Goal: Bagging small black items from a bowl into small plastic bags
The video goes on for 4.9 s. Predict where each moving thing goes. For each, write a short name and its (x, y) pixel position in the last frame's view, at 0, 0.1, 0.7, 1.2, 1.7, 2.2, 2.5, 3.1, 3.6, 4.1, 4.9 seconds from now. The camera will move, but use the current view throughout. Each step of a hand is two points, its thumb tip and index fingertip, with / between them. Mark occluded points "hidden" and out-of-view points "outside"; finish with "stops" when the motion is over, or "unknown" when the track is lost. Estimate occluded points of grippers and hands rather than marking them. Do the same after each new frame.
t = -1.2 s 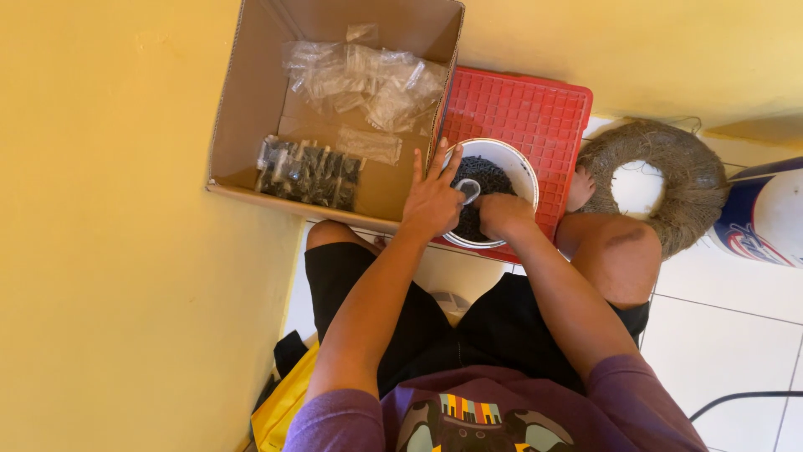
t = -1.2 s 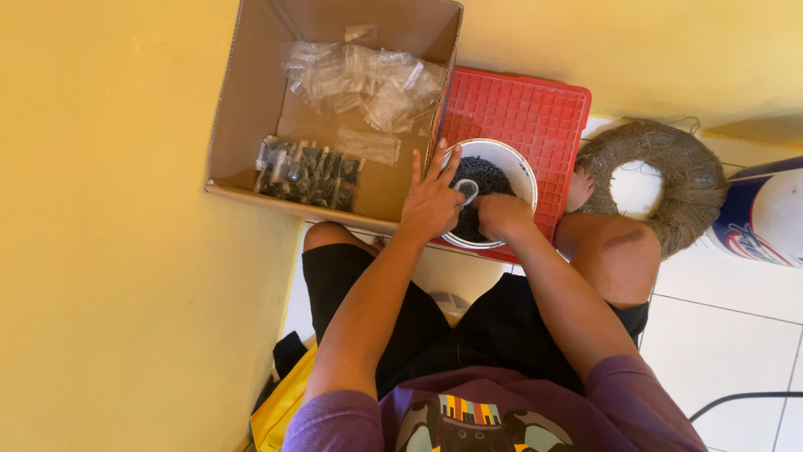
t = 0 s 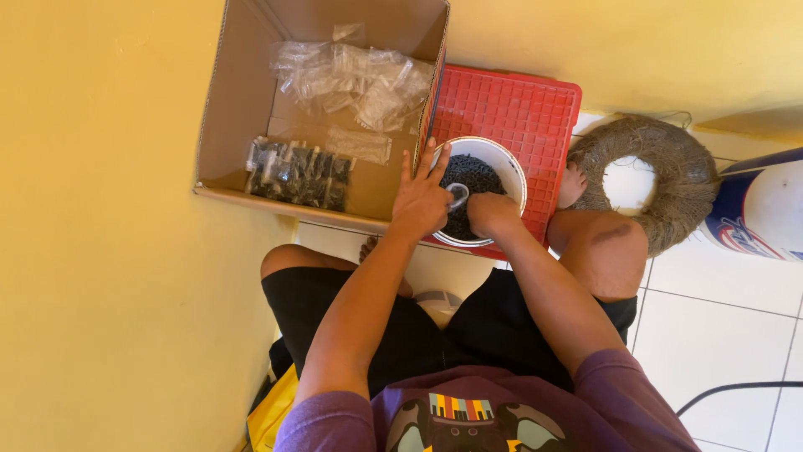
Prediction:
right hand: (479, 215)/(479, 218) (478, 214)/(480, 216) (467, 194)/(461, 189) (465, 196)/(457, 193) (466, 191)/(458, 188) (468, 196)/(465, 188) (467, 193)/(463, 186) (463, 193)/(459, 183) (460, 193)/(456, 184) (463, 189)/(459, 183) (477, 184)/(477, 171)

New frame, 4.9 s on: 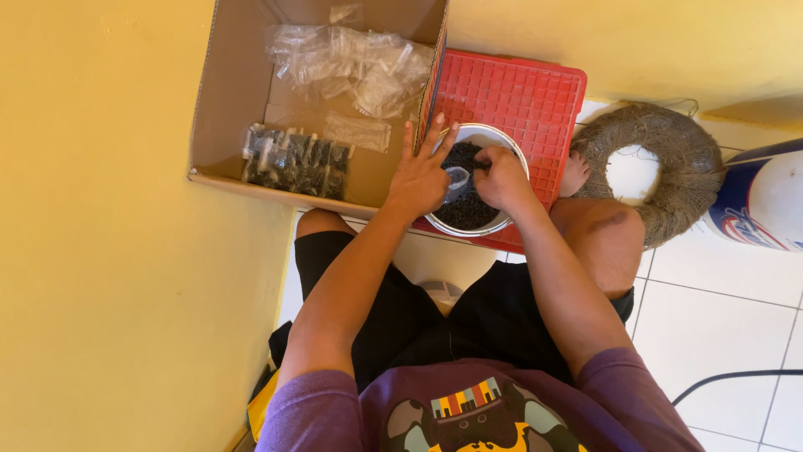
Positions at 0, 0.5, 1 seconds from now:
right hand: (476, 171)/(476, 158) (478, 203)/(480, 203) (478, 192)/(473, 187)

